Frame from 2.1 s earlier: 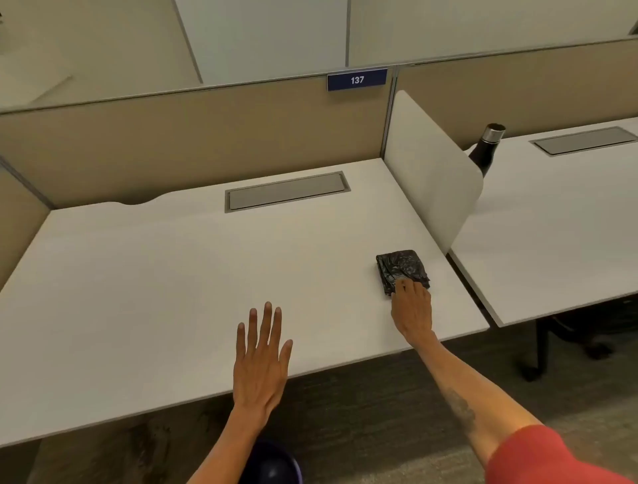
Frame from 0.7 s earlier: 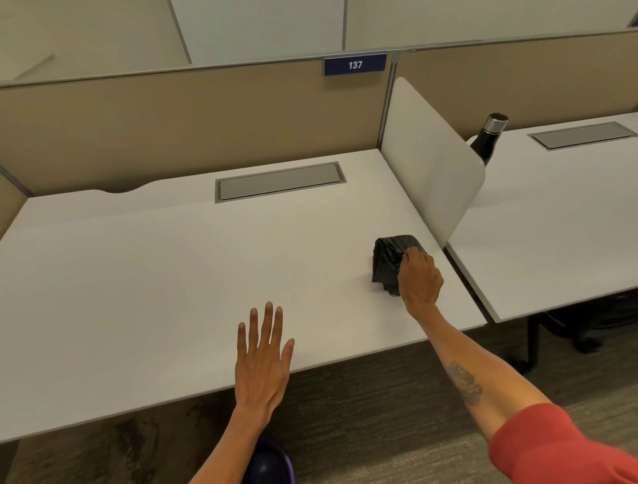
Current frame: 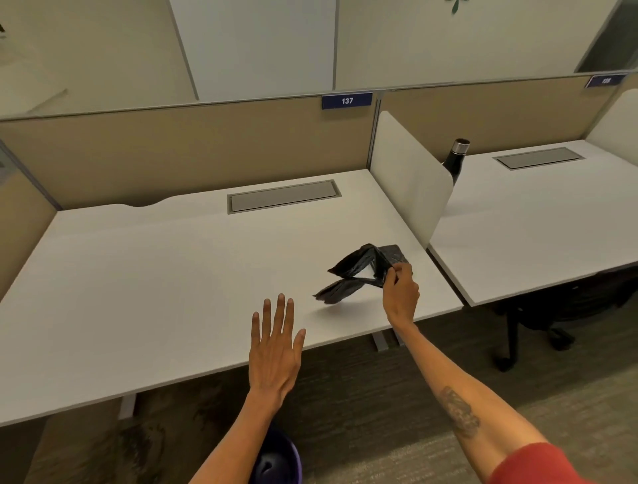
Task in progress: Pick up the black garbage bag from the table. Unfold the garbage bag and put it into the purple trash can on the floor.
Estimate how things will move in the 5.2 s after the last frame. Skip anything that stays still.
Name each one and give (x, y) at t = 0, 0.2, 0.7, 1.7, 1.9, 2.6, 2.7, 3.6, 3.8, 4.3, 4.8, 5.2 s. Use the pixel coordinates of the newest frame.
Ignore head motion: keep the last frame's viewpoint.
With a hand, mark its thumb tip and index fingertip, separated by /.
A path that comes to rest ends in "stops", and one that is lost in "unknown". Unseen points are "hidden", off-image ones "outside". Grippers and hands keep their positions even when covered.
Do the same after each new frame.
black garbage bag: (357, 269) (346, 282) (294, 363) outside outside outside outside outside outside outside outside outside
left hand: (301, 332)/(285, 302) (293, 345)/(276, 310) (245, 399)/(214, 343) outside outside (187, 466)/outside (156, 465)/outside outside outside outside outside outside
right hand: (395, 271)/(392, 273) (385, 284)/(382, 286) (331, 322)/(330, 318) (331, 445)/(322, 422) (334, 452)/(354, 423) outside outside (266, 438)/(285, 411) (287, 450)/(315, 414) outside/(282, 422) outside/(257, 451) outside

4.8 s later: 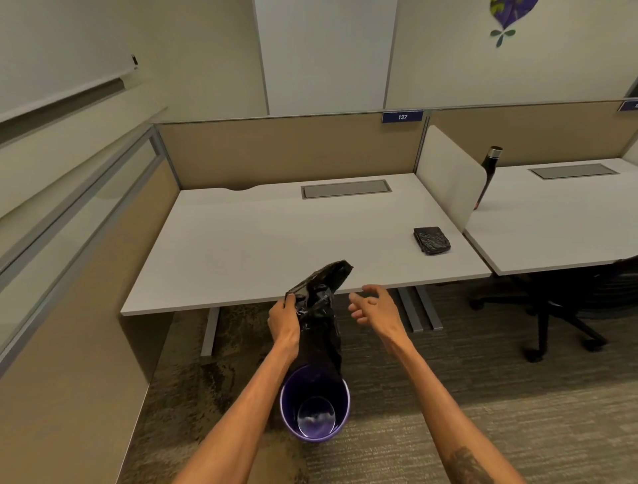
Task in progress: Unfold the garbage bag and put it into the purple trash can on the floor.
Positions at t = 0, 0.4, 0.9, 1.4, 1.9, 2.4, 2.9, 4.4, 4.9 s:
black garbage bag: (319, 314) (334, 322) (329, 331) (312, 332) (315, 322) (294, 339) (308, 366) (324, 379) (318, 385)
left hand: (293, 297)/(303, 303) (309, 305)/(319, 308) (295, 317)/(307, 318) (282, 332)/(261, 302) (253, 359)/(259, 313) (251, 338)/(227, 323) (247, 360)/(257, 354) (290, 387)/(292, 360) (290, 399)/(282, 367)
right hand: (350, 293)/(362, 287) (332, 315)/(343, 300) (338, 320)/(343, 287) (367, 355)/(360, 346) (379, 324)/(390, 293) (342, 350)/(331, 351) (363, 348)/(358, 341) (355, 369)/(358, 333) (345, 372)/(352, 341)

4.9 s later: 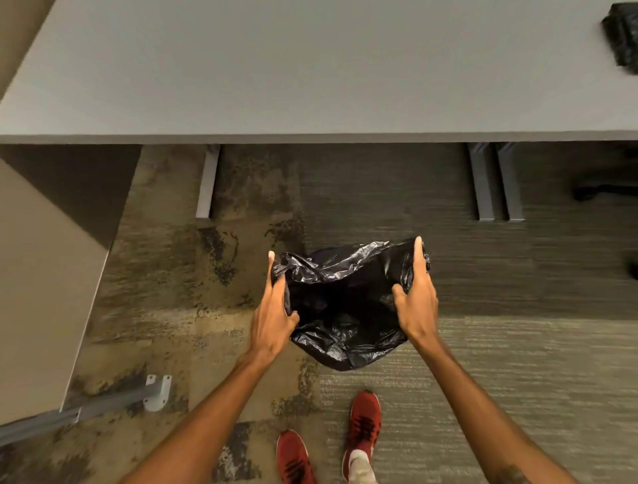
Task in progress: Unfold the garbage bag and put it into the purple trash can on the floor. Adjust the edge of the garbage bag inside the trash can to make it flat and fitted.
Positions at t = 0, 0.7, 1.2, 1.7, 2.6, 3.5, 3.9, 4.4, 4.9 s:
black garbage bag: (347, 302) (343, 295) (343, 292) (333, 299) (337, 309) (340, 305) (338, 307) (342, 316) (338, 312)
left hand: (298, 315)/(287, 265) (300, 310)/(283, 271) (307, 309)/(289, 277) (298, 308)/(294, 284) (299, 337)/(291, 303) (291, 319)/(295, 315) (292, 338)/(284, 314) (299, 352)/(289, 329) (288, 324)/(287, 314)
right hand: (398, 288)/(423, 239) (385, 279)/(384, 265) (370, 293)/(386, 261) (363, 296)/(360, 283) (368, 333)/(377, 302) (384, 322)/(386, 302) (379, 334)/(387, 309) (382, 334)/(390, 323) (387, 315)/(392, 306)

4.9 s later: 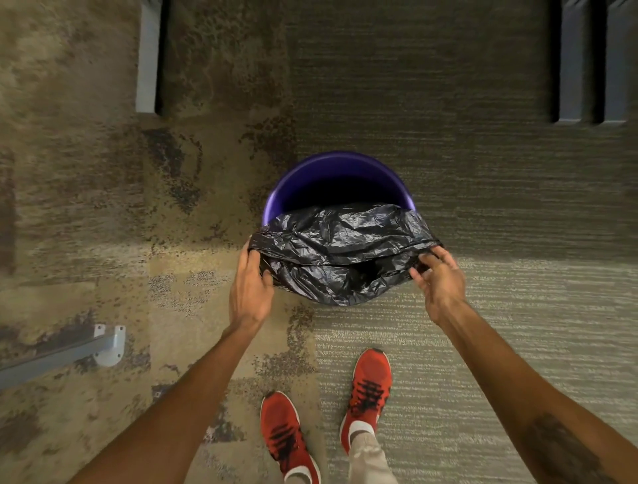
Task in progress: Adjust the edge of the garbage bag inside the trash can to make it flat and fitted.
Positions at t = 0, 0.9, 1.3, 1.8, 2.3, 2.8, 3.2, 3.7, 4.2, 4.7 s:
black garbage bag: (344, 254) (344, 246) (343, 244) (342, 242) (332, 253) (324, 271) (321, 274) (317, 276) stops
purple trash can: (340, 227) (340, 227) (342, 228) (341, 227) (331, 243) (324, 264) (321, 268) (316, 273) (319, 273) (316, 278)
left hand: (265, 272)/(264, 257) (281, 211)/(268, 211) (283, 209)/(268, 190) (282, 202)/(268, 189) (266, 199)/(259, 192) (264, 213)/(259, 202) (280, 203)/(284, 195) (284, 197)/(282, 200) (281, 195)/(288, 186) (286, 194)/(288, 190)
right hand: (423, 261)/(430, 247) (409, 216)/(421, 201) (395, 206)/(407, 194) (388, 190)/(381, 180) (378, 201)/(374, 200) (372, 219)/(373, 223) (362, 216)/(365, 219) (362, 221)/(366, 227) (373, 202)/(372, 213) (365, 206)/(366, 220)

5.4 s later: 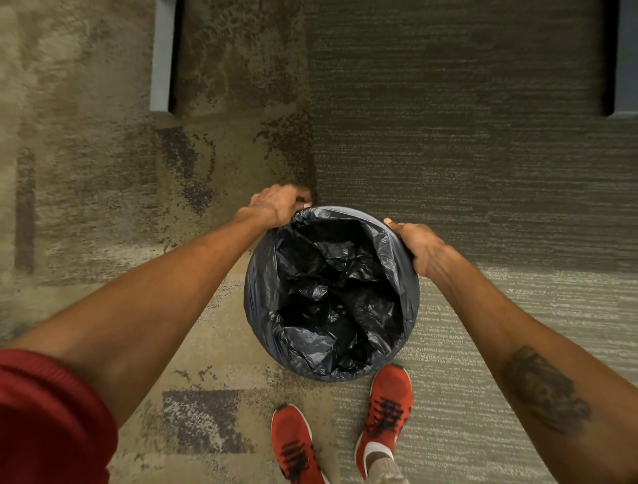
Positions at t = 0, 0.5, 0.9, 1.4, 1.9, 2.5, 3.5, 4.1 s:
left hand: (303, 204)/(309, 200) (286, 204)/(288, 198) (247, 285)/(239, 276) (238, 278)/(247, 279) (238, 271)/(260, 279) (243, 284)/(250, 282) (328, 303)/(319, 261) (254, 271)/(263, 263)
right hand: (380, 222)/(377, 236) (396, 232)/(389, 232) (395, 241)/(395, 226) (393, 221)/(385, 227) (393, 215)/(378, 234) (398, 239)/(401, 232) (339, 285)/(343, 262) (380, 218)/(358, 231)

